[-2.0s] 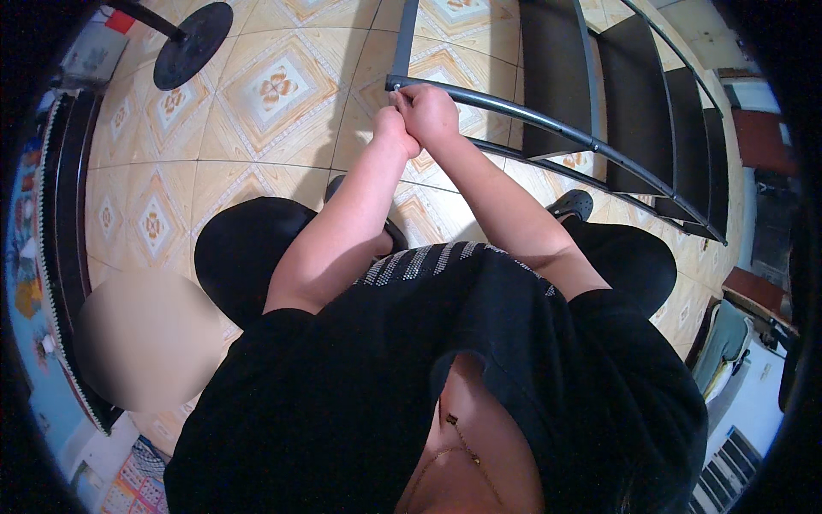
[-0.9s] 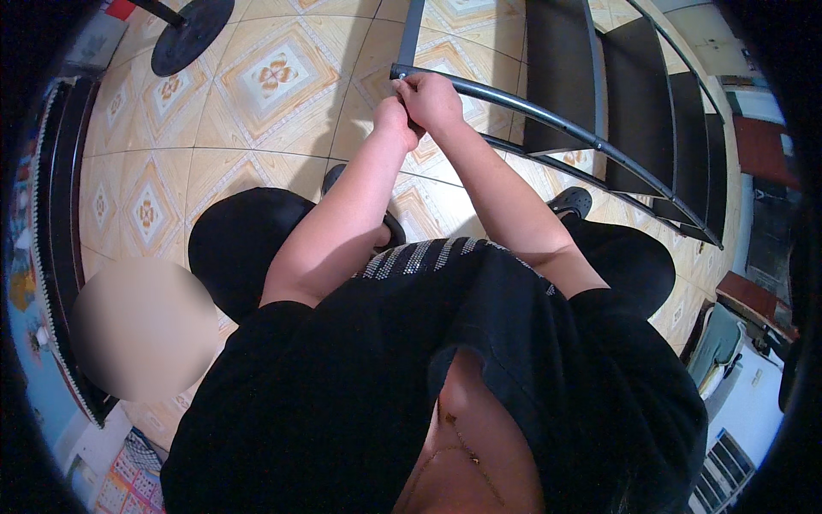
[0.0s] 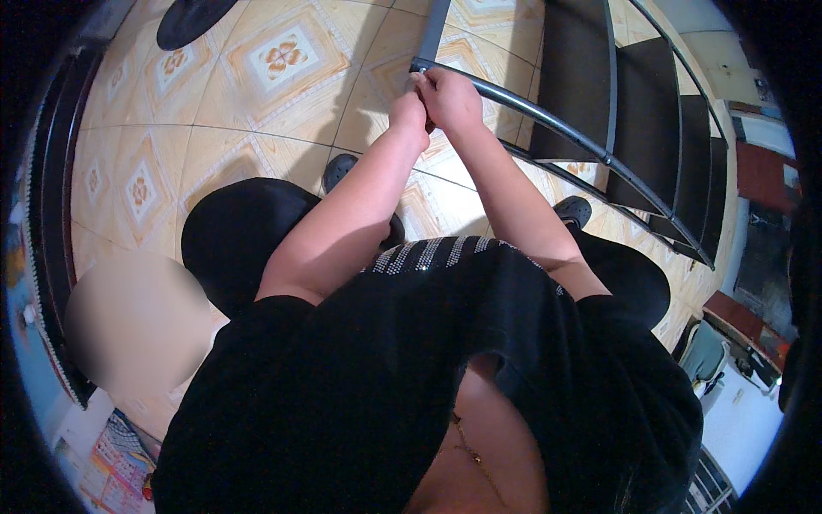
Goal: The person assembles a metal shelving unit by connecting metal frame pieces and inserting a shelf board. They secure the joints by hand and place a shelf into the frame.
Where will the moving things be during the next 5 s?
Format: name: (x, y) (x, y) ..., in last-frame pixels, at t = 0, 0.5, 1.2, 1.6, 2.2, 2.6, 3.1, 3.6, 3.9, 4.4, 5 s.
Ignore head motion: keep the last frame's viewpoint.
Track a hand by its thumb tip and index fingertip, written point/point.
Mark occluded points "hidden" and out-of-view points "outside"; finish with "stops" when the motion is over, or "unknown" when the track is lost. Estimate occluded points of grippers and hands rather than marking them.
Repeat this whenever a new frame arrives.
left hand: (419, 88)/(431, 90) (408, 74)/(407, 70) (410, 74)/(411, 70) (429, 92)/(443, 96) (422, 80)/(437, 82) (428, 75)/(442, 72) (418, 79)/(428, 74) (417, 86)/(434, 77) (423, 86)/(439, 79) (420, 87)/(435, 81) (424, 85)/(441, 79)
right hand: (416, 80)/(427, 88) (430, 76)/(441, 78) (424, 75)/(436, 86) (426, 71)/(431, 82) (429, 67)/(425, 79) (424, 69)/(428, 80) (420, 71)/(426, 82) (417, 75)/(431, 89) stops

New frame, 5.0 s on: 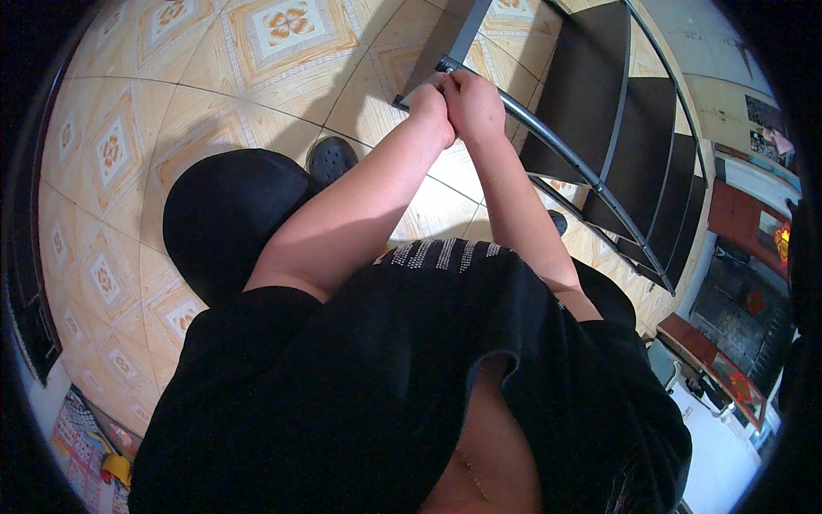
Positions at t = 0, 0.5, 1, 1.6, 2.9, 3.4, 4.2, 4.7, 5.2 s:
left hand: (440, 83)/(458, 80) (442, 89)/(461, 87) (424, 79)/(436, 80) (420, 78)/(429, 87) (418, 72)/(425, 76) (419, 76)/(431, 81) (419, 58)/(416, 71) (426, 50)/(418, 62) (433, 47)/(420, 55)
right hand: (444, 77)/(450, 89) (447, 77)/(456, 86) (439, 71)/(439, 84) (439, 72)/(435, 84) (432, 74)/(431, 84) (436, 74)/(435, 85) (438, 65)/(425, 72) (443, 62)/(428, 64) (442, 61)/(428, 57)

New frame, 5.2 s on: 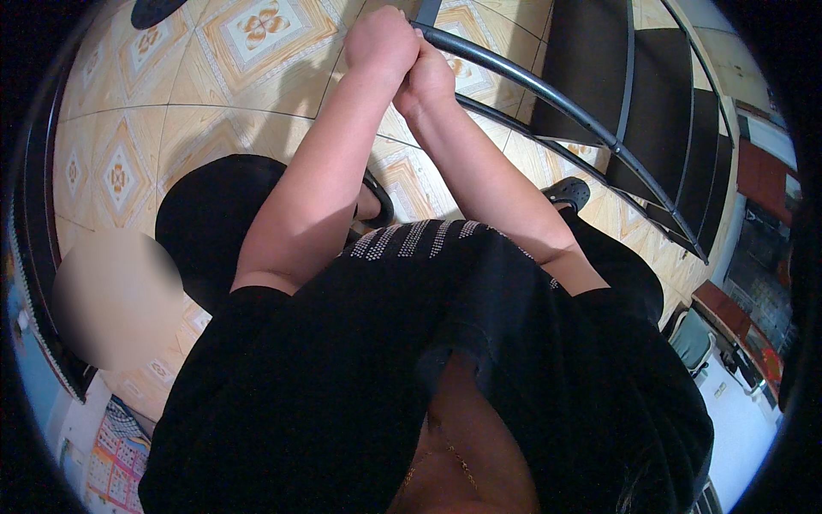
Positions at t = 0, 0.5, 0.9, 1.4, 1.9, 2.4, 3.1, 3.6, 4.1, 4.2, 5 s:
small silver hex key: (409, 40) (408, 43) (408, 46) (408, 45) (410, 40) (422, 44) (413, 41) (411, 39) (413, 40) (413, 41) (417, 69)
left hand: (401, 20)/(391, 30) (399, 21)/(386, 36) (394, 54)/(413, 57) (407, 50)/(430, 55) (418, 51)/(441, 54) (412, 62)/(420, 61) (389, 47)/(417, 45) (398, 35)/(415, 40) (404, 36)/(412, 37) (403, 34)/(409, 37) (412, 46)/(408, 40)
right hand: (413, 32)/(398, 31) (406, 35)/(391, 38) (401, 51)/(401, 61) (411, 45)/(414, 56) (413, 45)/(421, 52) (424, 44)/(442, 53) (418, 33)/(403, 48) (414, 32)/(403, 44) (415, 31)/(406, 43) (414, 28)/(406, 40) (508, 42)/(508, 55)

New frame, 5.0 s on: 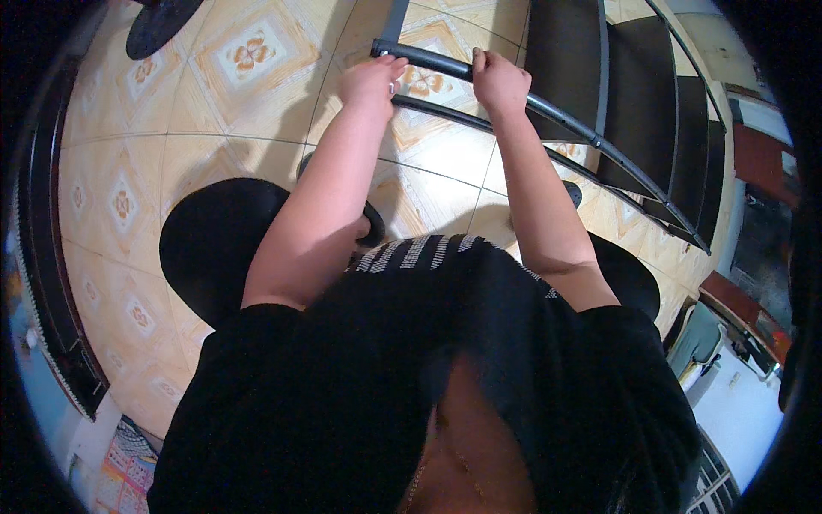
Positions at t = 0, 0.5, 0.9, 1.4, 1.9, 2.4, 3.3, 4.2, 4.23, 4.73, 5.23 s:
small silver hex key: (392, 87) (370, 96) (372, 90) (379, 60) (382, 60) (381, 59) (390, 58) (383, 60) (383, 60) (385, 58) (378, 59)
left hand: (384, 66)/(381, 60) (358, 76)/(373, 64) (356, 75)/(376, 79) (358, 67)/(380, 65) (374, 69)/(391, 63) (379, 67)/(399, 60) (393, 68)/(411, 63) (391, 70)/(406, 69) (391, 70)/(406, 69) (393, 75)/(411, 68) (362, 63)/(379, 65)
right hand: (476, 51)/(480, 64) (376, 100)/(381, 91) (378, 89)/(381, 85) (375, 66)/(388, 63) (382, 67)/(390, 66) (384, 68)/(394, 67) (397, 57)/(404, 52) (382, 65)/(393, 66) (382, 65)/(392, 66) (383, 60)/(399, 67) (381, 56)/(387, 67)

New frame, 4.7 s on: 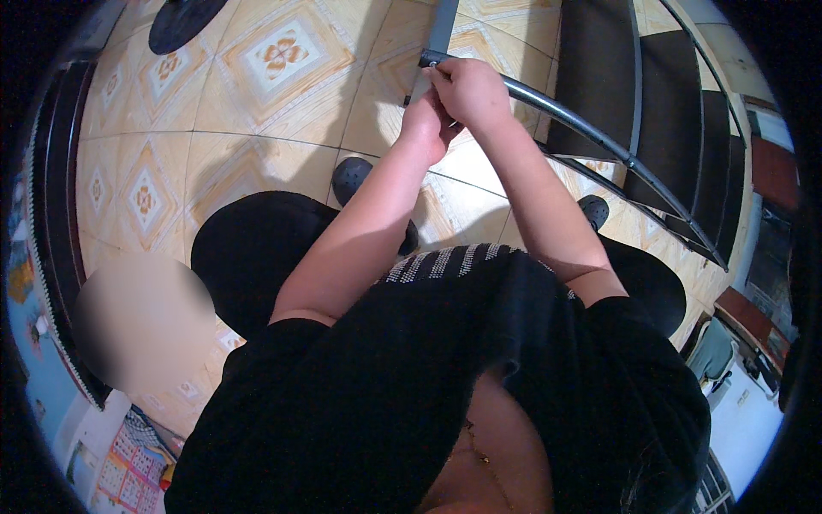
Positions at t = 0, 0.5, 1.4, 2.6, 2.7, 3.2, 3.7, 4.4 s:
left hand: (437, 87)/(454, 80) (404, 72)/(422, 75) (439, 80)/(445, 77) (429, 87)/(435, 85) (431, 86)/(438, 84) (435, 81)/(433, 86) (434, 77)/(436, 81) (436, 77)/(442, 79)
right hand: (428, 72)/(443, 80) (426, 67)/(431, 78) (432, 64)/(432, 77) (422, 70)/(438, 80) (426, 71)/(441, 80) (429, 73)/(454, 48) (431, 79)/(447, 74) (429, 77)/(446, 73)

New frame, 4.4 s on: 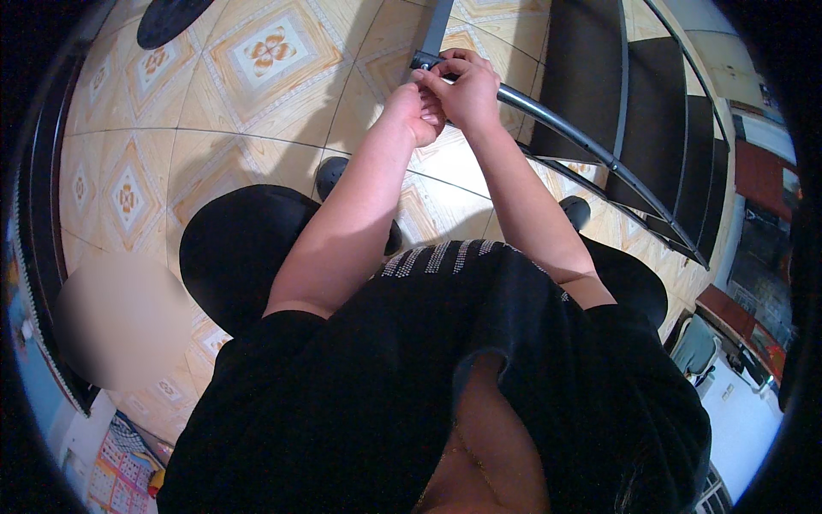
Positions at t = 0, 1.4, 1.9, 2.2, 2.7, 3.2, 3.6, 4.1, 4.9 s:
small silver hex key: (423, 72) (419, 71) (420, 73) (421, 73) (422, 72) (439, 81) (427, 70) stops
left hand: (425, 78)/(432, 81) (417, 72)/(432, 75) (422, 74)/(446, 75) (423, 76)/(449, 77) (422, 81)/(444, 77) (396, 55)/(397, 59) (407, 55)/(408, 55) (412, 55)/(414, 57) (418, 57)/(417, 57)
right hand: (419, 78)/(436, 74) (413, 72)/(430, 73) (419, 73)/(431, 72) (419, 71)/(432, 70) (419, 73)/(434, 70) (438, 89)/(441, 88) (425, 77)/(433, 79) (432, 74)/(447, 81) (425, 66)/(437, 82)

